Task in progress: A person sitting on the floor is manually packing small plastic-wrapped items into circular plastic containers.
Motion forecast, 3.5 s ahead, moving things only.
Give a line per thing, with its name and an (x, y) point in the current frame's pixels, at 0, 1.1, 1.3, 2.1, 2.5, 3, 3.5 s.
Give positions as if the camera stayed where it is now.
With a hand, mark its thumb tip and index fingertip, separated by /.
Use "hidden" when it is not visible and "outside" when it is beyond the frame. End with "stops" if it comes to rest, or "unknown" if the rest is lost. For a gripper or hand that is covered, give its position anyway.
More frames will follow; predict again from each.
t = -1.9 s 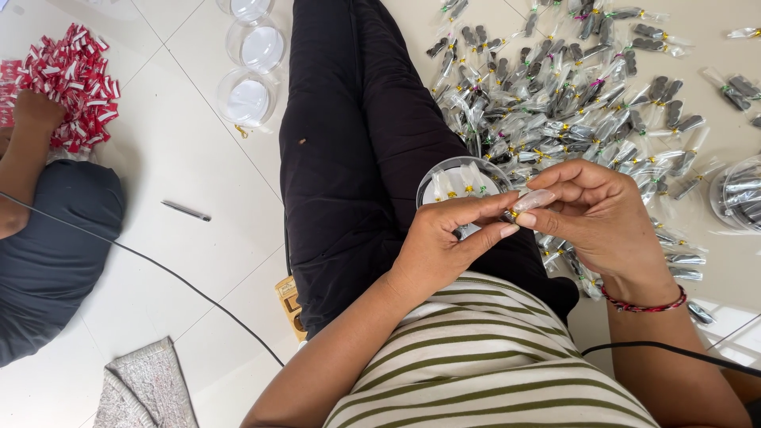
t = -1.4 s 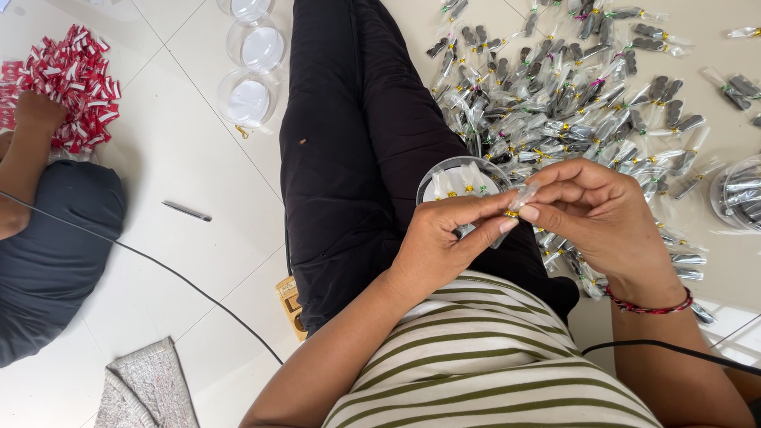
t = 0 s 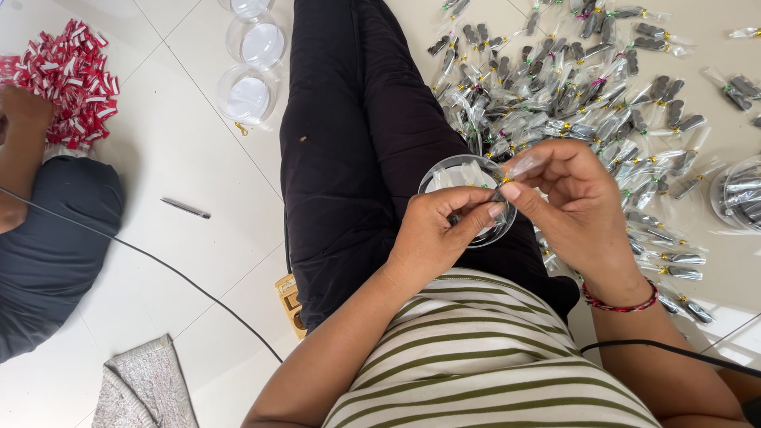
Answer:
dark item in clear wrapper: (504, 182) (467, 204) (475, 205) (475, 205) hidden hidden hidden
dark item in clear wrapper: hidden hidden hidden (559, 206) (550, 190) (514, 206) (509, 206)
left hand: (497, 212)/(500, 204) (442, 214)/(457, 180) (445, 215)/(459, 186) (463, 195)/(469, 170) (504, 228)/(507, 191) (501, 242)/(515, 187) (501, 237)/(516, 190)
right hand: (511, 194)/(529, 161) (468, 210)/(467, 186) (482, 199)/(479, 176) (565, 210)/(576, 206) (559, 211)/(548, 213) (520, 222)/(512, 219) (519, 214)/(519, 214)

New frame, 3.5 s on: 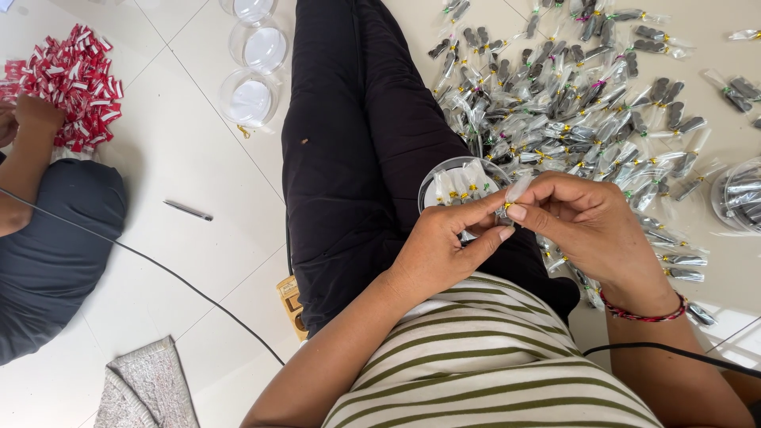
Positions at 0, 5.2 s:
left hand: (500, 237)/(516, 190) (478, 199)/(490, 178)
right hand: (518, 214)/(518, 214) outside

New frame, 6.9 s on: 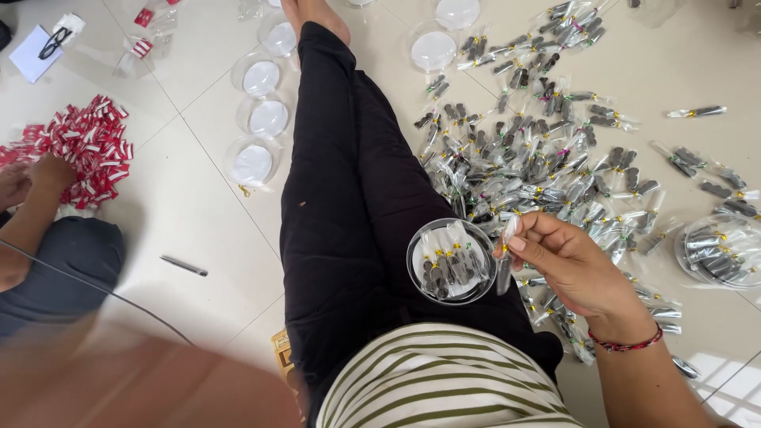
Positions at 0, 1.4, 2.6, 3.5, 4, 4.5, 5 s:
dark item in clear wrapper: (507, 253) (462, 258) (432, 252) hidden hidden hidden hidden
gold twist tie: hidden hidden hidden hidden hidden (496, 249) (486, 262)
right hand: (513, 239)/(508, 241) (712, 404)/(725, 407) (439, 257)/(441, 236) (511, 214)/(504, 205) (554, 222)/(552, 214) (519, 254)/(502, 235) (496, 278)/(500, 252)

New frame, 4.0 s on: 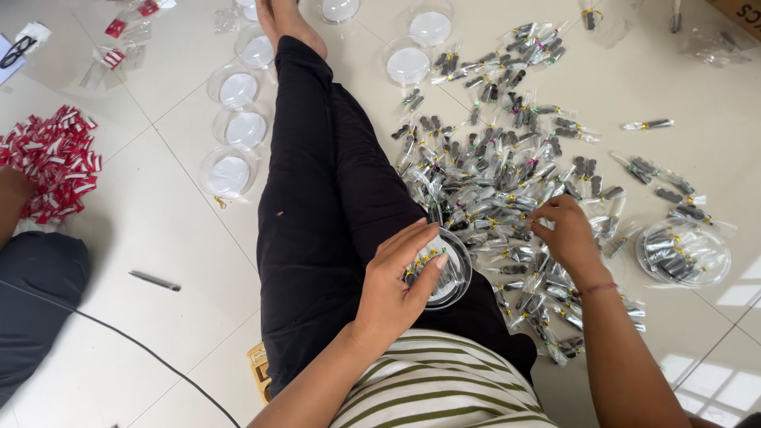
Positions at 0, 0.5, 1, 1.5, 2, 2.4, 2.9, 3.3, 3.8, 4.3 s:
dark item in clear wrapper: hidden (474, 262) (464, 269) (464, 268) (457, 273) (455, 274) (469, 266) (461, 267) stops
gold twist tie: hidden (476, 256) (467, 269) (468, 267) (463, 267) (464, 266) (471, 262) (465, 263) (464, 262) (465, 257)
left hand: (447, 260)/(442, 227) (470, 282)/(470, 249) (463, 285)/(452, 257) (463, 285)/(450, 255) (453, 285)/(452, 258) (456, 283)/(452, 256) (466, 286)/(471, 260) (460, 284)/(468, 262) (457, 278)/(464, 254) (462, 282)/(466, 259)
right hand: (532, 228)/(530, 220) (498, 260)/(481, 242) (477, 284)/(480, 259) (482, 288)/(489, 264) (472, 282)/(491, 253) (476, 282)/(492, 256) (489, 273)/(504, 259) (482, 270)/(502, 277) (473, 281)/(473, 277) (484, 263)/(476, 250)

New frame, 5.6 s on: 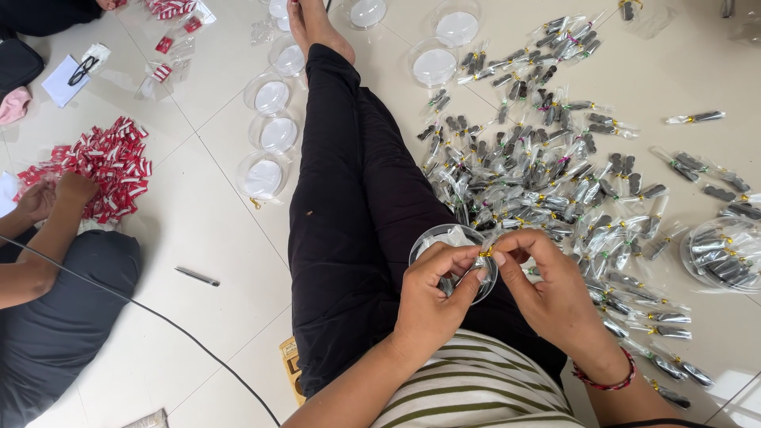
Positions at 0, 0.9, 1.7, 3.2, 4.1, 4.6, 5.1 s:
right hand: (497, 258)/(497, 249) (502, 261)/(492, 259) (497, 255)/(496, 246) (498, 263)/(494, 250) (499, 260)/(494, 265) (501, 265)/(498, 277) (503, 261)/(499, 271)

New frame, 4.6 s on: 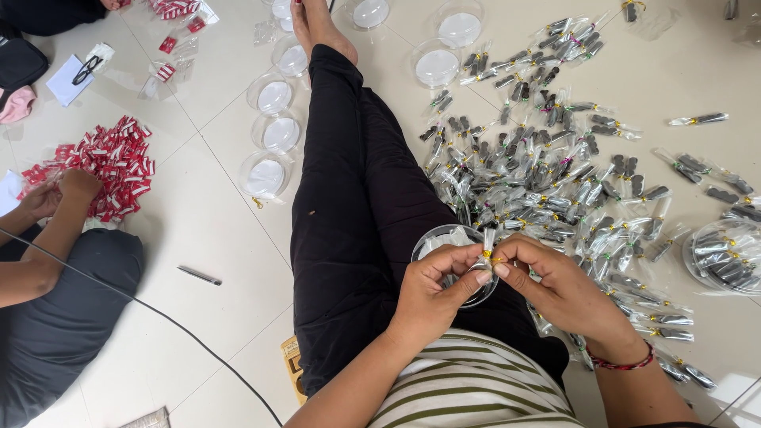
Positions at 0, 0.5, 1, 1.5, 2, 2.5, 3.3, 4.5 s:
dark item in clear wrapper: (485, 258) (480, 266) (479, 284) (477, 274) (484, 290) (440, 261) (466, 293) (455, 281)
gold twist tie: (489, 256) (484, 263) (492, 266) (487, 265) (498, 263) (501, 260) (511, 256) (491, 267)
left hand: (489, 277)/(485, 246) (481, 274)/(488, 243) (483, 271)/(484, 236) (474, 289)/(498, 258) (503, 304)/(500, 323) (478, 264)/(492, 267) (494, 293)/(491, 309) (495, 277)/(499, 279)
right hand: (501, 266)/(498, 278) (503, 261)/(499, 272) (515, 252)/(512, 261) (506, 252)/(505, 255) (518, 251)/(517, 245) (524, 250)/(527, 242) (537, 230)/(537, 233) (494, 258)/(496, 270)

